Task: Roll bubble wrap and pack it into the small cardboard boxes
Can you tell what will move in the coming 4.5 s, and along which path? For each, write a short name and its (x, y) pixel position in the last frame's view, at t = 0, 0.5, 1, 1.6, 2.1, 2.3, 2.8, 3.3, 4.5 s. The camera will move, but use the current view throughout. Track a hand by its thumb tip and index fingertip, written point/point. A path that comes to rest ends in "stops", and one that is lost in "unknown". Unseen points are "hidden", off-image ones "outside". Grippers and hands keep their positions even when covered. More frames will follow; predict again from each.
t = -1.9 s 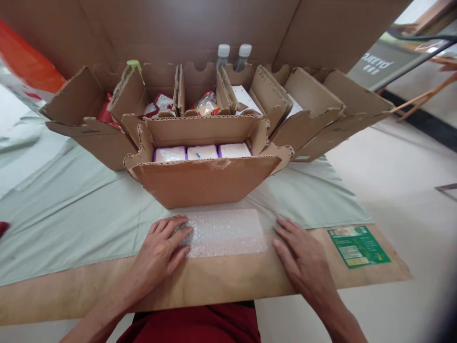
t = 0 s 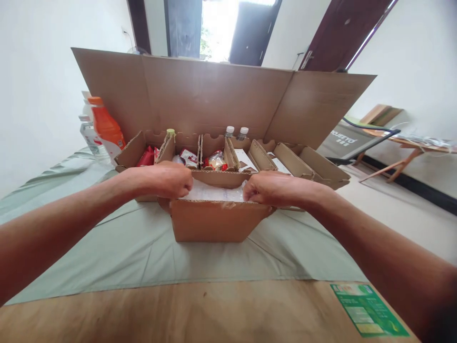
small cardboard box with purple-edged packs: (216, 212) (216, 212) (216, 212) (214, 249) (247, 253) (175, 242) (64, 245) (67, 190) (96, 173)
bubble wrap sheet: (216, 192) (216, 197) (216, 197) (212, 237) (244, 234) (178, 228) (68, 230) (67, 179) hidden

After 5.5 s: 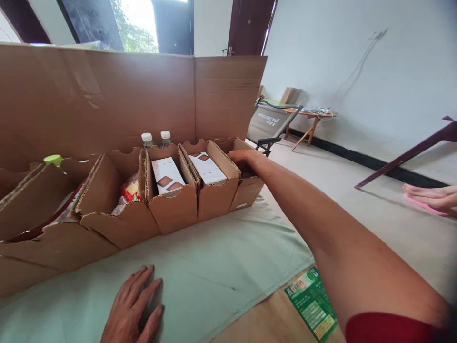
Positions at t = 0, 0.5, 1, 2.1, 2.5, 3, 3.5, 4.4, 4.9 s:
left hand: (157, 303)/(160, 280) (155, 303)/(160, 281) (154, 299)/(160, 280) outside/(130, 316) outside/(94, 311) outside/(70, 329) outside outside/(57, 333) outside

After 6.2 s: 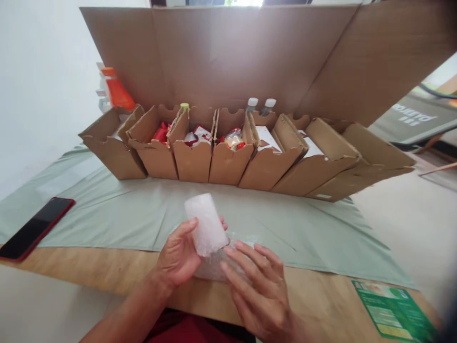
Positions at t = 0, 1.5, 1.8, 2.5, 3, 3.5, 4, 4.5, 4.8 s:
bubble wrap sheet: (206, 224) (192, 286) (210, 258) (213, 232) stops
right hand: (239, 274)/(222, 262) (258, 250)/(245, 232) (273, 246)/(271, 241) (292, 233)/(298, 222) (290, 135)/(284, 140) unknown

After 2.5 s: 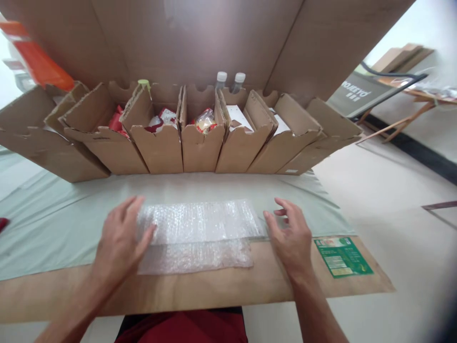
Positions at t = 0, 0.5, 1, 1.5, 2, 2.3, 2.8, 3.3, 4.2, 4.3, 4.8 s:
bubble wrap sheet: hidden hidden hidden hidden (193, 232) (195, 233) (202, 248) (243, 228) (203, 256) stops
left hand: (154, 222)/(147, 198) (206, 267)/(213, 239) (212, 268)/(214, 239) (208, 265)/(211, 239) (174, 228)/(193, 226) (193, 246)/(194, 229) (136, 252)/(168, 209) (147, 238)/(142, 232) (206, 269)/(211, 247) (211, 272)/(212, 246) (214, 269)/(209, 245)
right hand: (267, 210)/(272, 199) (260, 110)/(255, 116) unknown

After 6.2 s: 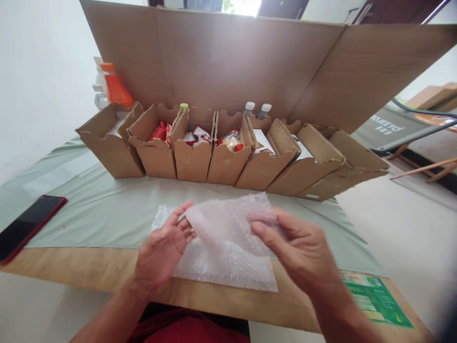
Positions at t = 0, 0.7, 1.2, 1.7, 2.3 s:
bubble wrap sheet: (232, 224) (289, 202) (274, 212) (267, 217) (217, 224)
left hand: (176, 226)/(193, 205) (194, 240)/(201, 205) (244, 232)/(246, 226) (190, 206)/(182, 189) (197, 241)/(205, 222)
right hand: (246, 223)/(242, 225) (329, 162)/(321, 156) unknown

